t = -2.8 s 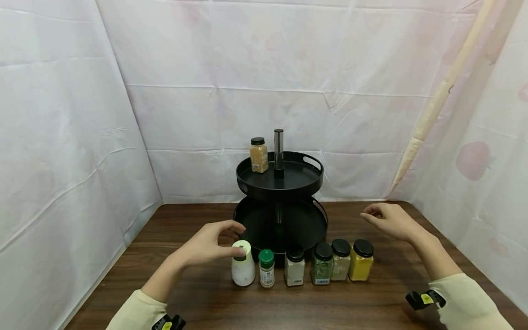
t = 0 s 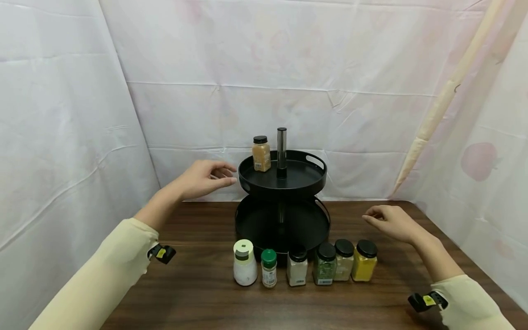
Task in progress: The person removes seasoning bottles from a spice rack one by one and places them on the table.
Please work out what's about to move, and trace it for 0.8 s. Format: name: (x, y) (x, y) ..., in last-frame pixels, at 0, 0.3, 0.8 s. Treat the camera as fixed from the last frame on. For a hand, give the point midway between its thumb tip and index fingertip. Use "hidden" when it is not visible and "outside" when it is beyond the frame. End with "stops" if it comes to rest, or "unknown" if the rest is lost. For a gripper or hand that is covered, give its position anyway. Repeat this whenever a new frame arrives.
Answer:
left hand: (234, 176) (235, 162) (228, 153)

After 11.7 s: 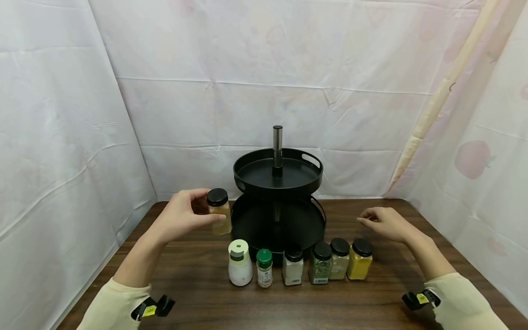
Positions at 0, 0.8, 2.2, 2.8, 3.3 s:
black-lidded jar of tan seasoning: (219, 212) (215, 218) (214, 248) (216, 255) (217, 258)
left hand: (220, 212) (216, 219) (214, 248) (214, 256) (214, 259)

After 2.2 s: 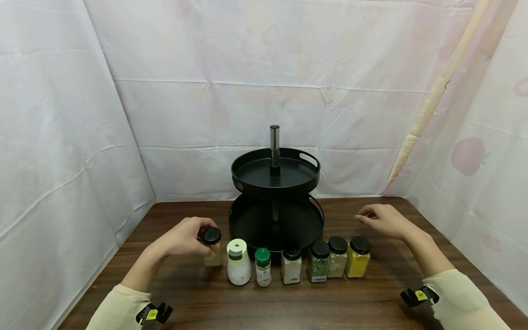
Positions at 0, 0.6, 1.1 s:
left hand: (212, 248) (212, 256) (213, 259)

